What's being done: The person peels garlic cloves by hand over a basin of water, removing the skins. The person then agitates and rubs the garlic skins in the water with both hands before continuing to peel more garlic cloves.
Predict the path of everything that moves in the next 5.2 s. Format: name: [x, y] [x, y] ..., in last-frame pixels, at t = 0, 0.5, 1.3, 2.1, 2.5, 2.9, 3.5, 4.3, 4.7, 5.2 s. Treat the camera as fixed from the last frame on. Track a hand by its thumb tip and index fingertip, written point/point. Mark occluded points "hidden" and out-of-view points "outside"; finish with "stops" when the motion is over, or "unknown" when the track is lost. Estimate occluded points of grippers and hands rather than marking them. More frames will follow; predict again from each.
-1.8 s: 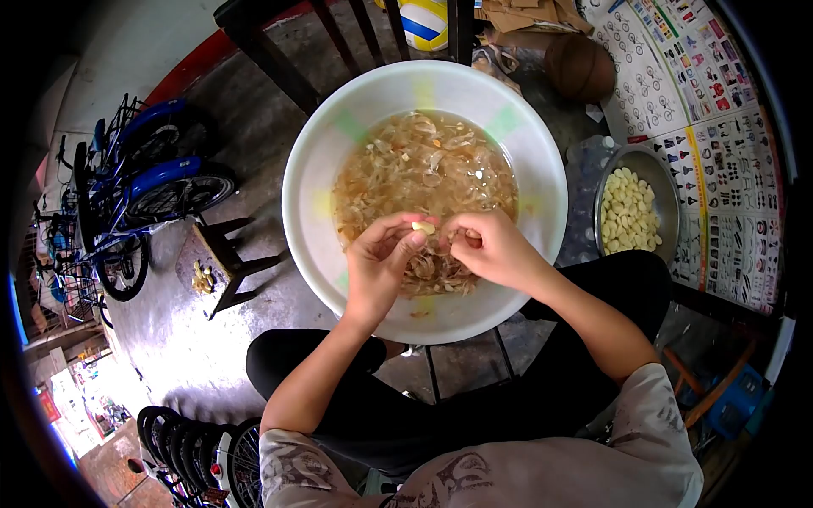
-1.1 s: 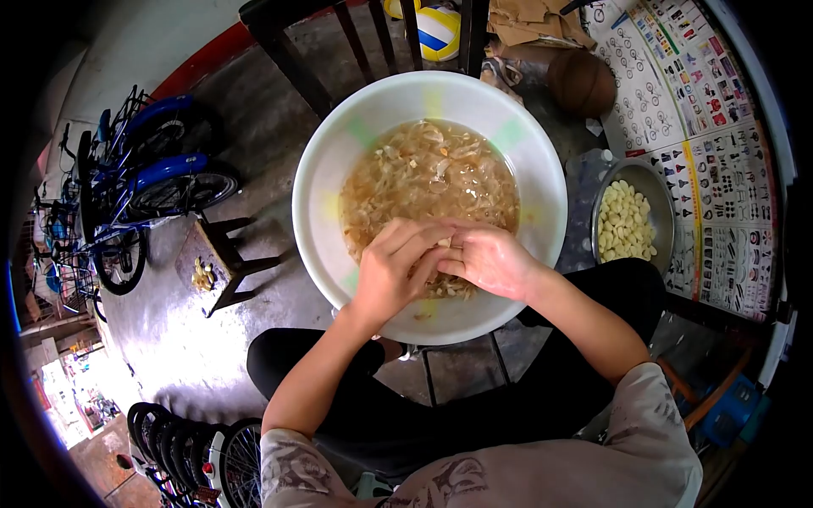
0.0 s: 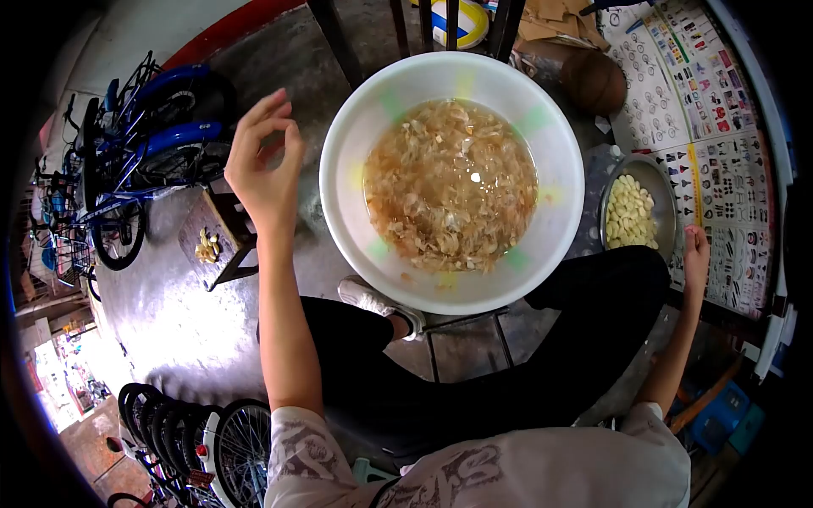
clump of wet garlic skins: [448, 197] [448, 197] [444, 180] [444, 197] [445, 211] [436, 194] [460, 189] [462, 189] [479, 184] [473, 184]
left hand: [293, 125]/[293, 120] [315, 125]/[314, 119] [414, 211]/[437, 149] [417, 227]/[423, 168] [419, 220]/[425, 195] [417, 206]/[414, 199] [437, 200]/[443, 183] [441, 173]/[451, 170] [468, 187]/[480, 175] [449, 202]/[447, 198]
right hand: [689, 227]/[684, 227] [675, 238]/[678, 233] [464, 203]/[453, 127] [476, 222]/[437, 159] [459, 213]/[438, 189] [449, 195]/[443, 177] [478, 198]/[460, 171] [454, 224]/[456, 156] [486, 182]/[476, 159] [476, 191]/[473, 167]

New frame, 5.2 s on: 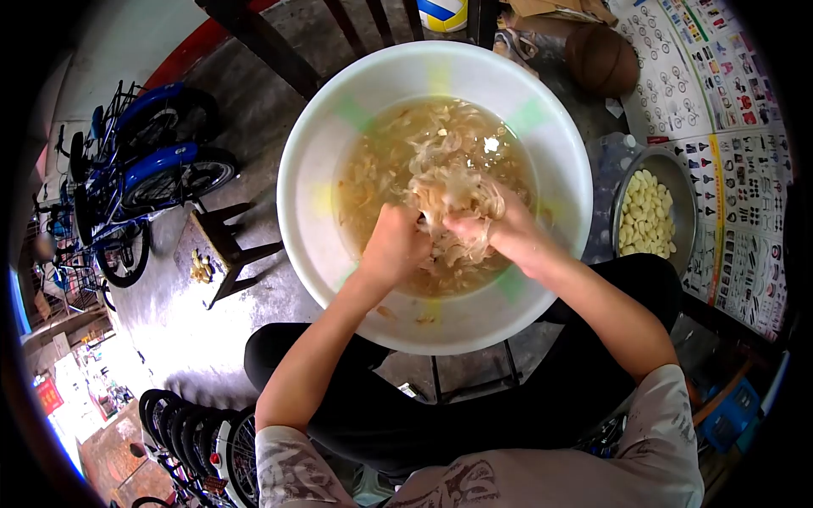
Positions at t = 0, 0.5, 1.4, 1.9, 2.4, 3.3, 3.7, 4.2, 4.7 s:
clump of wet garlic skins: [452, 206] [434, 195] [434, 192] [450, 255] [438, 241] [427, 195] [415, 154] [416, 159] [419, 183]
left hand: [427, 225]/[426, 219] [394, 227]/[408, 173] [399, 197]/[403, 142] [413, 304]/[435, 216] [434, 249]/[421, 210] [422, 212]/[357, 147] [409, 169]/[386, 132] [402, 157]/[393, 135] [377, 202]/[365, 162]
right hand: [454, 218]/[453, 183] [479, 226]/[443, 150] [472, 182]/[423, 148] [516, 280]/[442, 220] [450, 275]/[418, 214] [449, 209]/[476, 124] [430, 171]/[418, 124] [445, 163]/[431, 138] [474, 188]/[444, 145]

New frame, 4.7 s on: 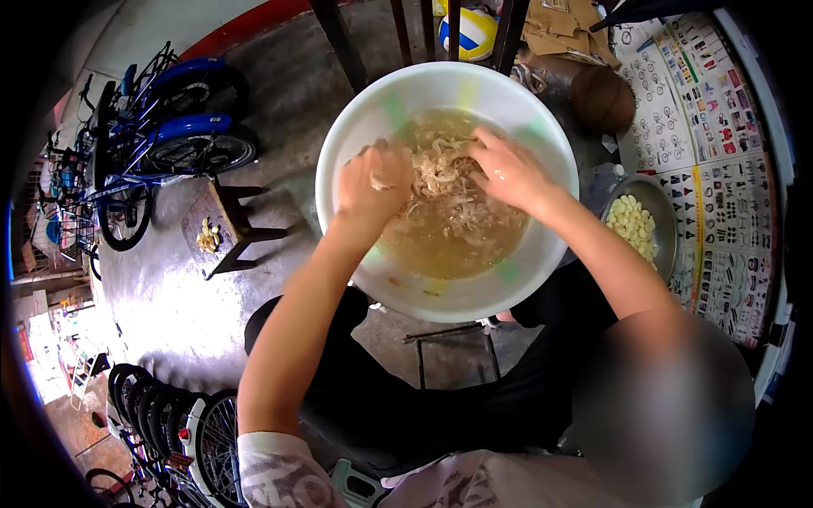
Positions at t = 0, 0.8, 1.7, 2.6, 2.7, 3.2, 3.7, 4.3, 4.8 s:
clump of wet garlic skins: [441, 171] [443, 165] [466, 158] [456, 147] stops
left hand: [406, 180]/[399, 148] [416, 170]/[418, 132] [406, 183]/[409, 150] [439, 209]/[446, 194] [434, 185]/[447, 181] [430, 251]/[426, 245] [430, 240]/[431, 228] [448, 255]/[446, 236] [457, 270]/[476, 244]
right hand: [483, 184]/[462, 146] [463, 164]/[456, 142] [448, 216]/[438, 183] [474, 215]/[457, 207] [468, 195]/[453, 193] [455, 236]/[444, 237] [467, 234]/[460, 233] [469, 210]/[464, 199] [475, 204]/[456, 197]

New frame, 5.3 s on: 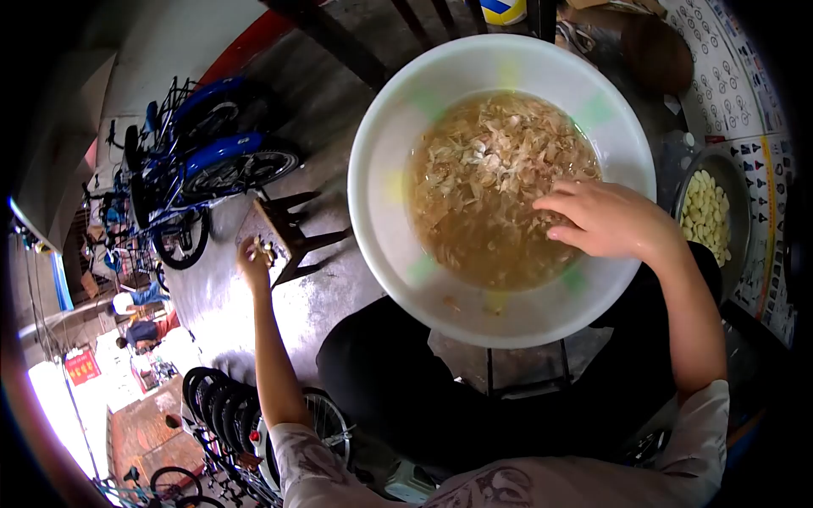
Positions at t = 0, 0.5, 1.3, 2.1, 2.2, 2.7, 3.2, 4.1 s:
slender garlic clove: hidden hidden hidden [459, 207] [464, 210] [479, 202] [482, 203] [482, 222]
left hand: [260, 243]/[253, 235] [264, 243]/[265, 238] [263, 241]/[259, 243] [470, 225]/[459, 210] [463, 225]/[451, 221] [465, 215]/[461, 215] [477, 214]/[468, 183] [493, 234]/[473, 201]
right hand: [558, 228]/[547, 202] [545, 233]/[538, 209] [535, 241]/[539, 222] [478, 214]/[466, 197] [485, 216]/[470, 201] [496, 202]/[488, 180] [508, 198]/[499, 177] [505, 221]/[497, 211]

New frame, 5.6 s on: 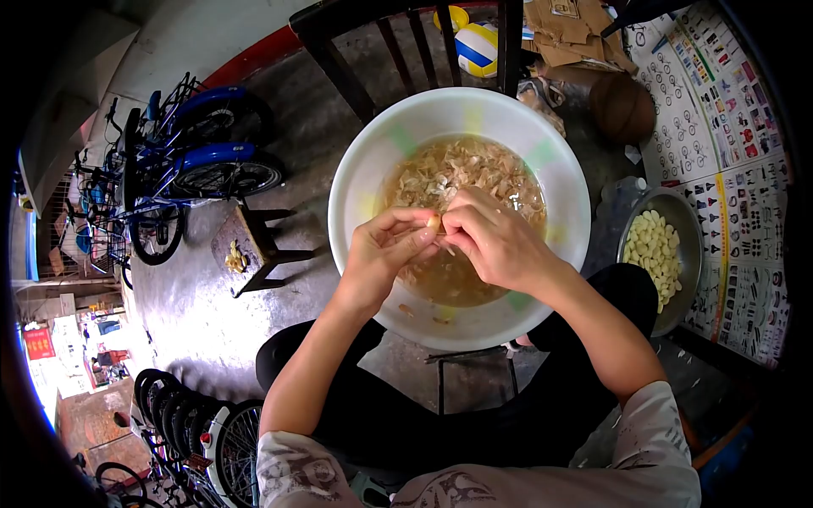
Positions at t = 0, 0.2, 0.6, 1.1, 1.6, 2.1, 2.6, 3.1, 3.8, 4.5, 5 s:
slender garlic clove: [433, 224] [415, 214] [439, 243] [442, 244] [435, 234] [429, 230] [442, 243] [413, 213] [430, 221] [432, 228] [400, 207]
left hand: [431, 237]/[434, 213] [415, 221]/[415, 197] [439, 253]/[438, 234] [438, 260]/[442, 243] [438, 248]/[435, 229] [433, 239]/[424, 218] [445, 259]/[437, 236] [406, 213]/[406, 189] [422, 224]/[428, 211] [430, 228]/[423, 219] [392, 208]/[406, 196]
right hand: [449, 238]/[457, 231] [451, 240]/[452, 232] [454, 242]/[453, 235] [450, 249]/[455, 240] [452, 240]/[460, 237] [450, 237]/[445, 219] [453, 242]/[459, 239] [454, 244]/[462, 238] [447, 227]/[441, 223] [444, 221]/[442, 223] [442, 237]/[439, 235]

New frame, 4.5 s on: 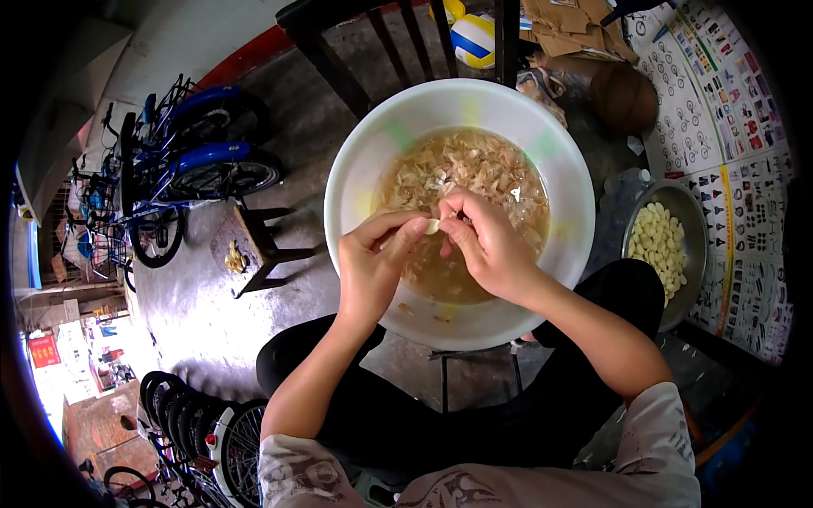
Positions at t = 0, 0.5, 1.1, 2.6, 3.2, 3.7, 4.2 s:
slender garlic clove: [429, 226] [396, 205] [434, 221] hidden hidden hidden hidden
brownish garlic clove: hidden hidden hidden hidden [427, 243] [436, 225] [442, 228]
left hand: [428, 227]/[420, 217] [387, 207]/[402, 194] [432, 240]/[426, 198] [219, 241]/[217, 243] [429, 256]/[421, 234] [431, 246]/[438, 226] [425, 257]/[437, 237]
right hand: [442, 220]/[440, 221] [439, 236]/[436, 234] [443, 216]/[427, 210] [559, 234]/[552, 225] [441, 241]/[441, 232] [452, 233]/[444, 215] [456, 235]/[447, 226]

